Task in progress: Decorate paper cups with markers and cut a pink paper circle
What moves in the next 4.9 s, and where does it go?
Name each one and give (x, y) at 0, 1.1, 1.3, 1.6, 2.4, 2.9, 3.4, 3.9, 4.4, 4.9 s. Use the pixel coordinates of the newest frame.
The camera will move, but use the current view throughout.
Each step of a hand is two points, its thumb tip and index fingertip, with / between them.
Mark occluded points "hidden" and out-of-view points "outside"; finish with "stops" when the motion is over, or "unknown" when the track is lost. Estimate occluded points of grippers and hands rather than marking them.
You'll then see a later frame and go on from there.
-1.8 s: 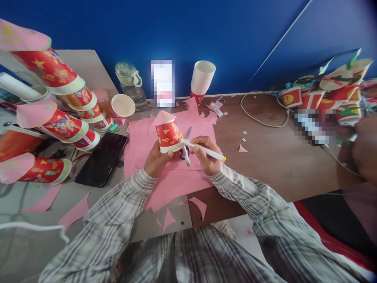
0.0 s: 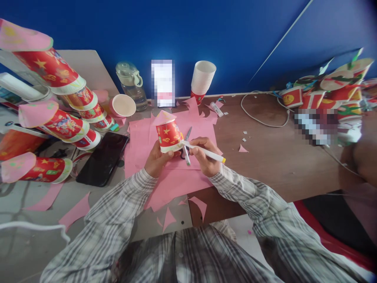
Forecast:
red paper cup with pink cone roof: (168, 134) (169, 134) (168, 133) (168, 134) (166, 131) (172, 130) (171, 133) (165, 129) (163, 127) (160, 126)
white marker with yellow end: (207, 153) (208, 152) (208, 152) (208, 154) (205, 149) (202, 153) (200, 155) (208, 146) (199, 140) (195, 136)
left hand: (173, 151)/(170, 142) (173, 150)/(170, 142) (172, 150)/(170, 141) (173, 150)/(170, 141) (167, 149)/(171, 139) (165, 146)/(172, 138) (171, 152)/(173, 143) (163, 147)/(168, 142) (159, 145)/(168, 138) (158, 142)/(167, 137)
right hand: (190, 148)/(188, 146) (191, 146)/(191, 145) (191, 146)/(190, 145) (191, 147)/(189, 146) (192, 145)/(190, 136) (188, 155)/(186, 143) (188, 157)/(185, 144) (197, 145)/(194, 132) (189, 144)/(190, 127) (193, 141)/(184, 130)

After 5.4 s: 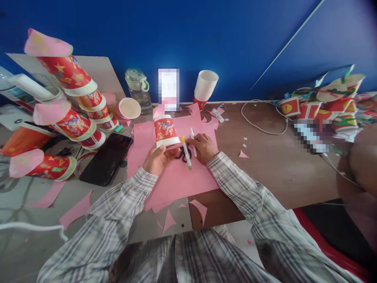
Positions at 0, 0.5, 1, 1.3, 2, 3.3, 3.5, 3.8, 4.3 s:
red paper cup with pink cone roof: (165, 129) (140, 122) (147, 125) (147, 125) (148, 125) (154, 125) (153, 124) (160, 125) (157, 124)
white marker with yellow end: (193, 141) (204, 138) (187, 130) (180, 131) (174, 125) stops
white marker with green end: (187, 155) (187, 155) (187, 155) (187, 155) (187, 155) (190, 147) (184, 150) (180, 152) (192, 145)
yellow marker cap: (183, 139) (183, 139) (183, 139) (183, 139) (183, 139) (178, 138) (173, 139) (172, 140) (170, 140)
left hand: (163, 144)/(169, 140) (146, 136)/(150, 132) (152, 138)/(153, 134) (152, 140)/(152, 134) (155, 139)/(154, 135) (158, 140)/(158, 133) (155, 139)/(160, 136) (161, 144)/(165, 137) (159, 141)/(161, 133)
right hand: (193, 145)/(185, 142) (193, 140)/(196, 135) (182, 132)/(179, 130) (177, 134)/(173, 133) (171, 135)/(169, 129) (192, 154)/(181, 150) (184, 156)/(175, 154) (180, 161)/(172, 160) (181, 167)/(178, 153)

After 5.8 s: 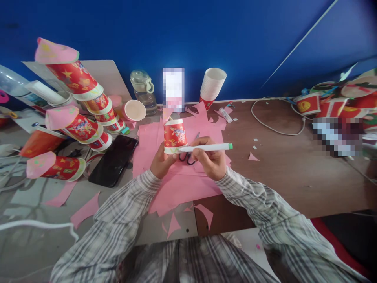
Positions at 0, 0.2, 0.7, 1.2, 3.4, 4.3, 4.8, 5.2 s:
white marker with green end: (206, 148) (207, 146) (204, 146) (209, 145) (210, 142) (214, 142) stops
right hand: (189, 147)/(192, 146) (187, 148)/(192, 148) (185, 148)/(190, 149) (190, 143)/(194, 145) (197, 139)/(197, 144) (201, 138)/(200, 142) stops

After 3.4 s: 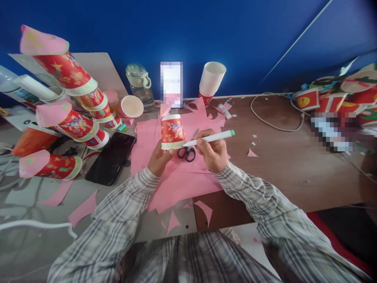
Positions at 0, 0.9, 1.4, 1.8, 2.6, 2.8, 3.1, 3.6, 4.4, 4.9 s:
white marker with green end: (209, 138) (214, 138) (213, 137) (212, 137) (212, 137) (214, 137) (213, 135) (202, 144) (197, 147) (195, 150)
right hand: (196, 135)/(195, 140) (200, 134)/(199, 139) (200, 134)/(199, 139) (200, 133)/(199, 138) (200, 134)/(199, 139) (201, 133)/(200, 139) (202, 131)/(200, 136) (188, 147)/(188, 135) (187, 149)/(183, 141) (186, 149)/(181, 143)

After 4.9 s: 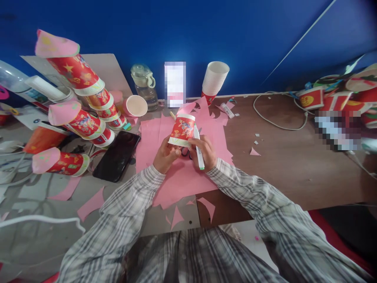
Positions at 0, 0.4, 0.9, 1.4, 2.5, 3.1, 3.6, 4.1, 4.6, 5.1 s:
red paper cup with pink cone roof: (183, 128) (182, 128) (180, 126) (181, 130) (167, 122) (180, 127) (189, 135) (193, 141) (193, 141) (183, 134)
white marker with green end: (199, 148) (198, 148) (198, 147) (207, 139) (206, 138) (210, 136) (230, 120) (230, 124) (228, 126) (212, 137)
yellow marker cap: hidden hidden hidden hidden (181, 143) hidden hidden hidden (177, 136) (164, 131)
left hand: (178, 151)/(177, 137) (176, 146)/(175, 137) (175, 144)/(175, 136) (179, 148)/(174, 134) (151, 131)/(173, 136) (174, 145)/(178, 137) (177, 156)/(181, 138) (180, 160)/(183, 140) (184, 161)/(180, 138) (182, 155)/(171, 132)
right hand: (190, 148)/(185, 141) (190, 146)/(184, 142) (188, 149)/(185, 142) (194, 144)/(196, 130) (193, 142)/(195, 129) (198, 138)/(199, 126) (215, 124)/(221, 108) (220, 135)/(217, 111) (218, 130)/(213, 114) (201, 139)/(196, 123)

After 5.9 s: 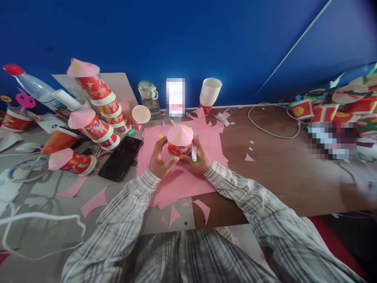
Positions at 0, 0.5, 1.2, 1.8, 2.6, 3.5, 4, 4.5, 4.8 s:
red paper cup with pink cone roof: (180, 140) (174, 146) (106, 149) (98, 153) stops
white marker with green end: (194, 153) (188, 149) (190, 148) (191, 148) (192, 149) (201, 150) (200, 148) (197, 150) (197, 150)
yellow marker cap: (160, 137) (158, 140) hidden hidden (175, 150) (177, 151) stops
left hand: (177, 158)/(168, 138) (176, 157)/(166, 143) (114, 158)/(102, 152) unknown
right hand: (175, 163)/(183, 138) (172, 169)/(178, 144) (178, 158)/(180, 141) (179, 157)/(181, 141) (178, 156)/(180, 142) (190, 147)/(185, 142) (197, 142)/(186, 151) (188, 144)/(184, 152) (188, 143)/(184, 150)

